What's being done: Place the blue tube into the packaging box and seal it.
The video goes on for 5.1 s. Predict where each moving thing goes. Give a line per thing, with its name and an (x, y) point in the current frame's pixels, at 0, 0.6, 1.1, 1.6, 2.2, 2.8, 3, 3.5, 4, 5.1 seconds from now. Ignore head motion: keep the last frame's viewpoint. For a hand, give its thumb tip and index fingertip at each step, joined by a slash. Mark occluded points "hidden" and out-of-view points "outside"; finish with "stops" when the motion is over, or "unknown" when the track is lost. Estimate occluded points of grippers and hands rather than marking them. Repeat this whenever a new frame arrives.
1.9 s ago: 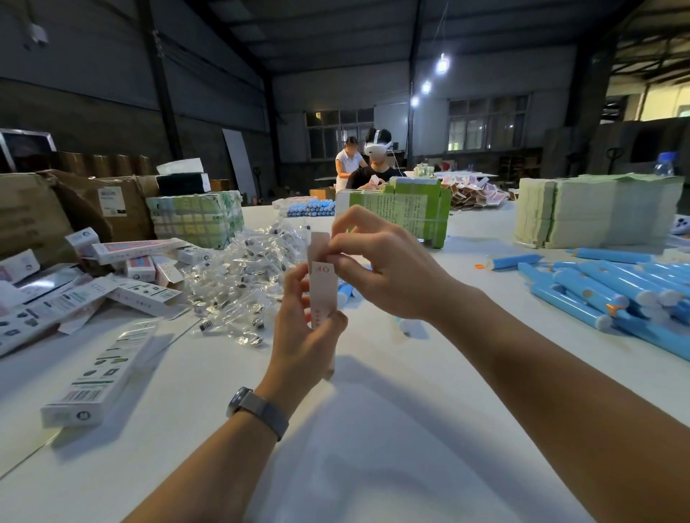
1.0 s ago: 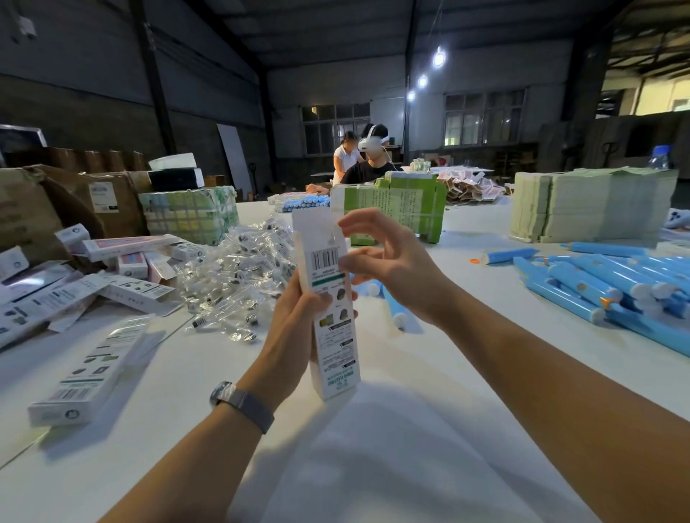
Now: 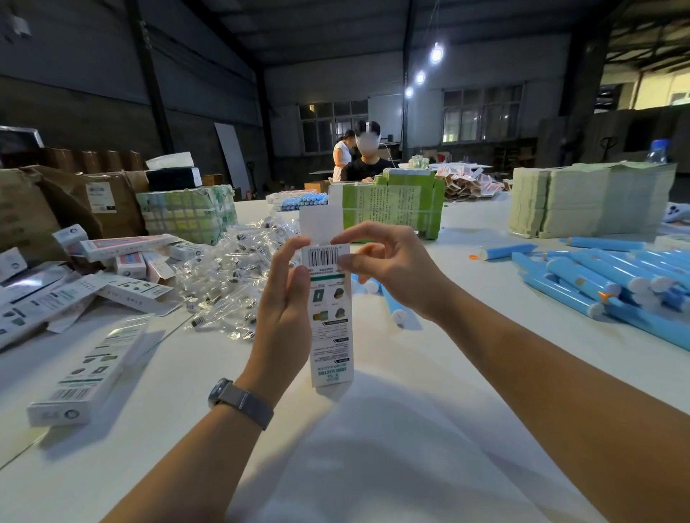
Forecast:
white and pink toothbrush box: (330, 313) (320, 312) (328, 315) (323, 319) (321, 322) (320, 321) (318, 321) (315, 324) (314, 324) (315, 313)
left hand: (302, 266)/(313, 241) (301, 265)/(305, 243) (308, 266)/(315, 247) (305, 257)/(304, 252) (306, 260)/(305, 250) (314, 264)/(307, 238) (316, 265)/(308, 238) (316, 262)/(309, 235) (317, 264)/(305, 235) (356, 309)/(303, 229)
right hand: (338, 255)/(332, 246) (337, 256)/(326, 231) (334, 246)/(330, 244) (320, 254)/(312, 250) (319, 248)/(319, 249) (327, 238)/(328, 241) (328, 235)/(331, 241) (320, 252)/(320, 248) (317, 246)/(316, 245) (318, 243)/(319, 244)

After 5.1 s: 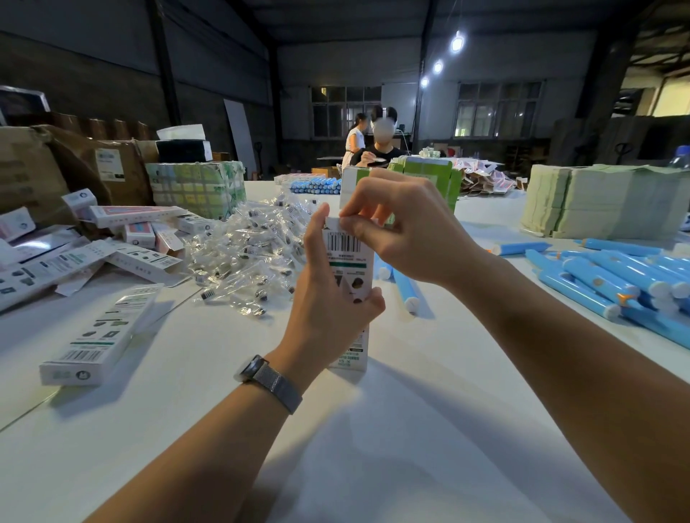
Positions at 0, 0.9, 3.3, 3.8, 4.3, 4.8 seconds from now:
white and pink toothbrush box: (351, 286) (345, 288) outside outside hidden hidden
white and pink toothbrush box: (102, 336) (102, 336) (102, 336) (102, 336) (102, 336) (134, 300)
left hand: (374, 292)/(329, 205) (369, 289)/(338, 219) (339, 276)/(350, 256) (384, 331)/(394, 293) (334, 292)/(341, 280) (147, 328)/(149, 300)
right hand: (344, 220)/(346, 221) (342, 236)/(347, 219) outside (587, 294)/(573, 275) (317, 248)/(309, 243) (306, 240)/(298, 234)

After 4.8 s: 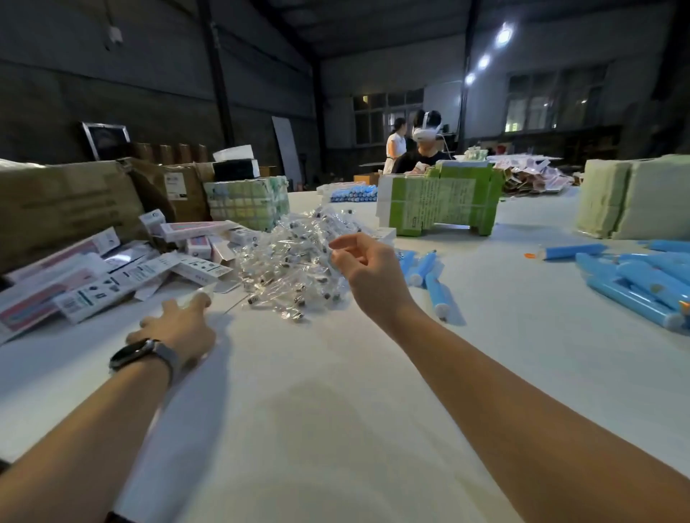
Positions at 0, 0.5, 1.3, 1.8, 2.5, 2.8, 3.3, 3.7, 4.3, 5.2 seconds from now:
white and pink toothbrush box: (192, 305) (336, 288) (325, 289) (329, 291) (323, 293) (308, 296) (273, 261) (229, 257) (230, 251) (321, 279)
blue tube: (436, 294) (433, 296) (430, 298) (430, 207) (366, 190) (351, 209) hidden hidden hidden hidden
left hand: (204, 329)/(205, 305) (353, 257)/(353, 239) (382, 295)/(343, 269) (364, 293)/(363, 268) (356, 290)/(357, 270) (350, 288)/(352, 268) (306, 271)/(286, 244) (273, 268)/(242, 245) (292, 267)/(268, 247) (353, 280)/(351, 243)
right hand: (335, 251)/(328, 246) (369, 230)/(352, 243) (445, 311)/(448, 298) (408, 216)/(412, 212) (342, 222)/(377, 139) (339, 222)/(358, 157) (338, 234)/(332, 217) (323, 308)/(309, 300) (342, 290)/(342, 272) (375, 251)/(358, 190)

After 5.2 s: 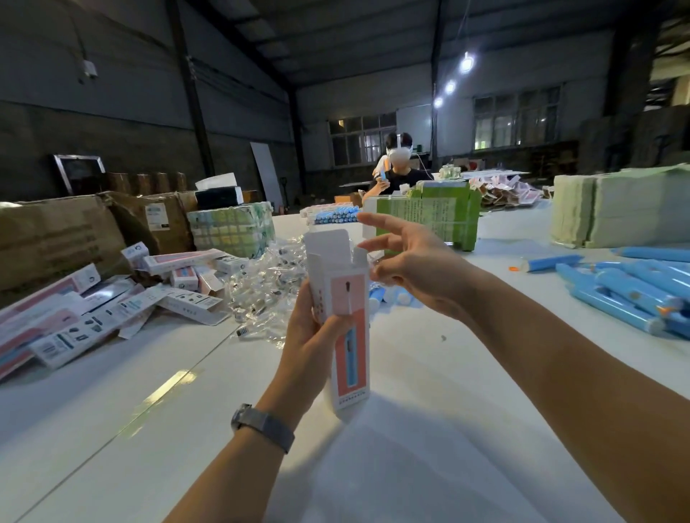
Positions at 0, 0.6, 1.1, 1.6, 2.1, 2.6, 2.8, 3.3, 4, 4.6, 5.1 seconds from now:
white and pink toothbrush box: (343, 324) (331, 327) (346, 324) (340, 323) (335, 322) (336, 339) (338, 340) stops
brush head in clear wrapper: (379, 270) (376, 260) (368, 198) (348, 246) hidden hidden hidden hidden hidden hidden hidden
left hand: (352, 308)/(349, 271) (337, 313)/(326, 280) (352, 314)/(343, 285) (351, 306)/(336, 281) (344, 306)/(330, 278) (322, 284)/(299, 262) (318, 287)/(317, 263) (316, 289)/(321, 270) (304, 287)/(319, 268) (324, 284)/(325, 261) (321, 286)/(323, 260)
right hand: (371, 277)/(351, 218) (383, 257)/(380, 223) (356, 212)/(367, 155) (336, 251)/(354, 221) (335, 273)/(338, 278) (342, 277)/(335, 252) (342, 276)/(328, 269) (339, 278)/(326, 268) (337, 280)/(342, 234) (338, 277)/(341, 223) (332, 283)/(339, 272)

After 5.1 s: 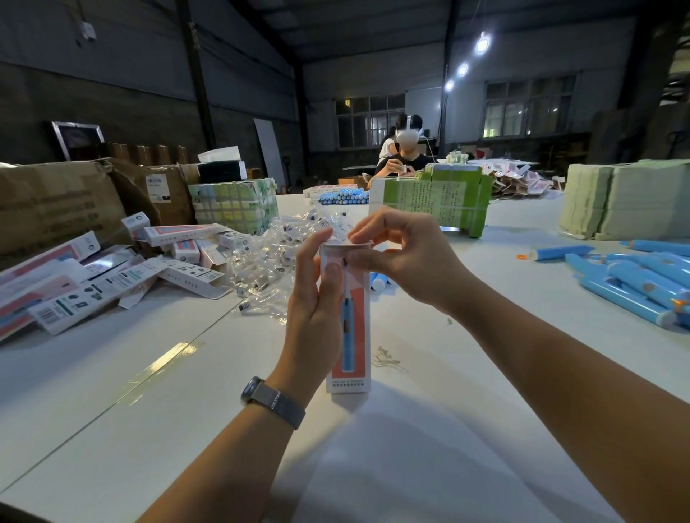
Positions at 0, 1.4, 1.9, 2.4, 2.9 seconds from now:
right hand: (344, 256)/(352, 245) (337, 244)/(334, 247) (336, 241)/(326, 239) (340, 241)/(333, 243) (341, 241)/(343, 250)

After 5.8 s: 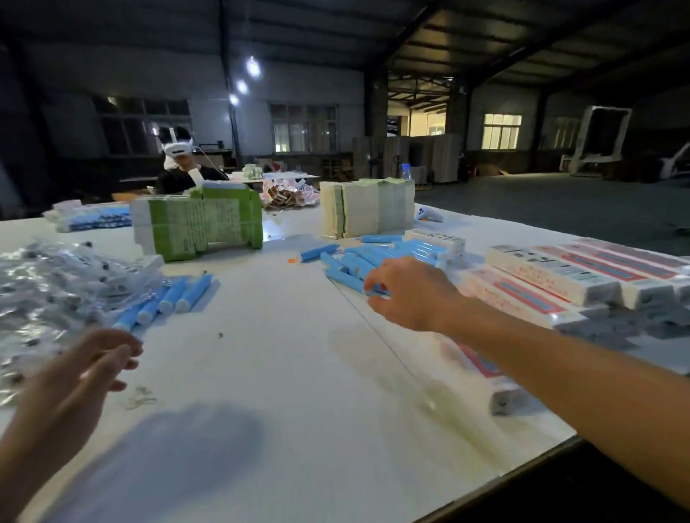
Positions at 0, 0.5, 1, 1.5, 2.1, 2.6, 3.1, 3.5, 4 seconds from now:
white and pink toothbrush box: outside outside outside outside (82, 322) (117, 316) (130, 308) (167, 316) (139, 319)

